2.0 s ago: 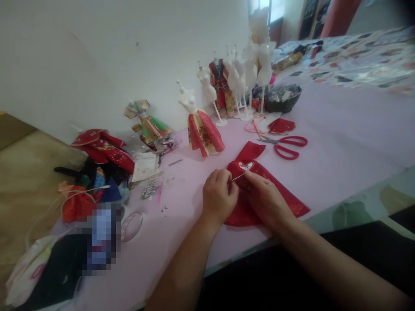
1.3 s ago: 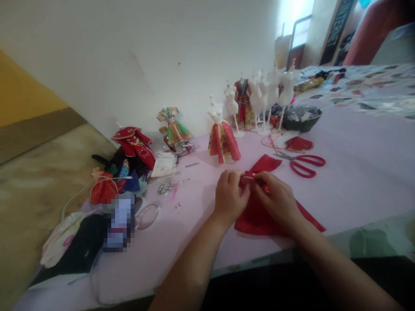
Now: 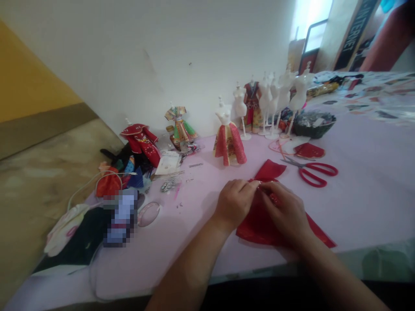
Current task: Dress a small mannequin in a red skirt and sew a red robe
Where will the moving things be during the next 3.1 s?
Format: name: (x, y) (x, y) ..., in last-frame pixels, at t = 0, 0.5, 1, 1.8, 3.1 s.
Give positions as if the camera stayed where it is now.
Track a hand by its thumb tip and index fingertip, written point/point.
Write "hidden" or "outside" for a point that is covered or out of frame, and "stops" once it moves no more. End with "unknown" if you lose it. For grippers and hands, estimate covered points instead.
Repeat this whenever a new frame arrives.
left hand: (254, 189)/(258, 183) (254, 192)/(252, 198) (251, 191)/(253, 196) (252, 191)/(253, 194) (251, 194)/(249, 195)

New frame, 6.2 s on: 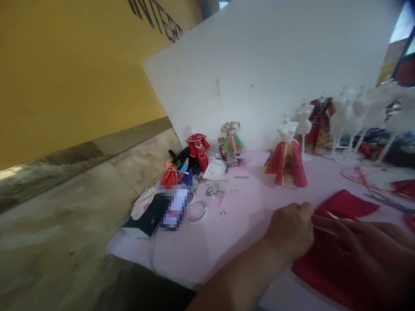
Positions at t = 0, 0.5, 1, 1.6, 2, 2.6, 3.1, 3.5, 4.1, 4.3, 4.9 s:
small red embroidered robe: (344, 255) (344, 255) (344, 255) (344, 256) (344, 256) (351, 252) (346, 259) (348, 260) (351, 261) (349, 260) (343, 260)
left hand: (308, 218)/(310, 218) (323, 223)/(320, 221) (325, 226)/(322, 227) (325, 224)/(318, 226) (310, 218)/(311, 218) (313, 221)/(313, 220) (323, 224)/(323, 221) (318, 220)/(316, 225) (306, 213)/(310, 218) (306, 213)/(310, 218) (321, 226)/(321, 227)

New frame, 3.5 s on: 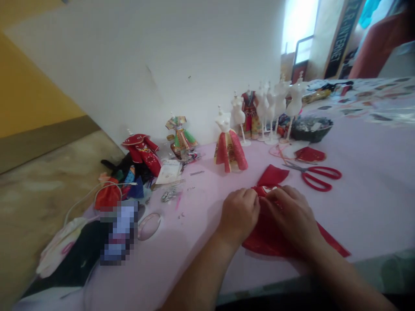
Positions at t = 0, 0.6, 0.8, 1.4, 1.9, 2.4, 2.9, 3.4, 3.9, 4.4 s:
left hand: (255, 199)/(255, 204) (247, 196)/(250, 199) (247, 196)/(250, 199) (257, 204)/(258, 204) (259, 204)/(260, 205) (255, 199)/(254, 202) (248, 199)/(252, 199) (255, 203)/(255, 194) (254, 205)/(259, 203) (258, 202)/(260, 202)
right hand: (265, 199)/(267, 202) (267, 199)/(271, 202) (267, 200)/(272, 203) (266, 205)/(263, 199) (267, 205)/(263, 198) (269, 202)/(267, 201) (269, 200)/(273, 202) (266, 202)/(274, 207) (266, 208)/(270, 191) (269, 205)/(265, 200)

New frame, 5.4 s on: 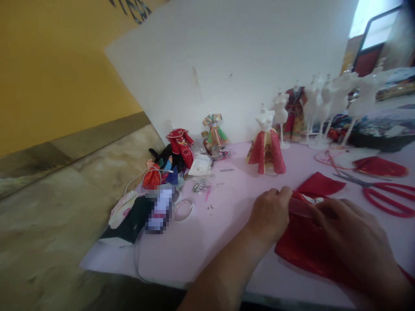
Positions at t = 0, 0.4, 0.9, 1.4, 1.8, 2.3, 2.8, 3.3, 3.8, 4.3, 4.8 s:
small red embroidered robe: (318, 240) (322, 238) (320, 235) (322, 233) (321, 234) (325, 232) (332, 234) (327, 233) stops
left hand: (281, 201)/(287, 200) (294, 205)/(296, 207) (293, 202)/(293, 208) (282, 199)/(287, 203) (281, 197)/(283, 201) (280, 195)/(281, 198) (289, 198)/(280, 192) (272, 192)/(272, 181) (213, 182)/(217, 180) (218, 188)/(221, 189) (224, 187)/(227, 188)
right hand: (313, 209)/(317, 213) (307, 209)/(300, 203) (309, 207)/(310, 212) (314, 204)/(313, 208) (311, 202)/(316, 212) (323, 199)/(327, 212) (352, 182)/(348, 182) unknown

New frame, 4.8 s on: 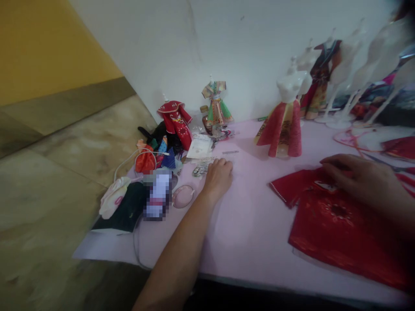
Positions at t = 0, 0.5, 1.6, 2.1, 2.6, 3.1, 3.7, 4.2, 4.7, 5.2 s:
thin translucent tape backing strip: hidden (225, 170) (251, 179) (257, 176) (257, 178) (258, 177) (258, 174) (260, 172) (258, 178) (262, 182)
left hand: (228, 172)/(231, 173) (229, 164)/(225, 164) (249, 174)/(248, 179) (256, 182)/(251, 180) (258, 186)/(252, 181) (258, 187)/(254, 180) (256, 179)/(247, 172) (238, 164)/(243, 177) (257, 182)/(255, 180) (260, 183)/(255, 185)
right hand: (326, 169)/(324, 166) (326, 169)/(322, 165) (259, 172)/(262, 177) (260, 178)/(261, 178) (261, 176)/(263, 176) (262, 175)/(264, 173) (257, 174)/(261, 180) (260, 171)/(264, 179) (255, 178)/(261, 183) (262, 178)/(264, 181)

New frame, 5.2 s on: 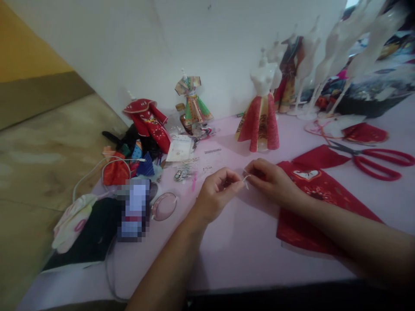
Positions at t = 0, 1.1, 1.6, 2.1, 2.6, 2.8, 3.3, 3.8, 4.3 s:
thin translucent tape backing strip: (246, 181) (254, 165) (237, 175) (232, 174) (230, 174) (216, 167) (221, 168) hidden hidden
left hand: (244, 183)/(240, 185) (226, 169)/(223, 170) (228, 171)/(220, 171) (230, 176)/(220, 174) (226, 177)/(216, 172) (212, 172)/(202, 167) (212, 170)/(208, 170) (217, 172)/(212, 169) (217, 170)/(212, 167)
right hand: (246, 176)/(248, 179) (255, 155)/(257, 159) (246, 170)/(243, 168) (245, 172)/(241, 167) (243, 178)/(237, 170) (247, 175)/(240, 162) (252, 169)/(245, 156) (250, 172)/(241, 163) (252, 172)/(242, 166)

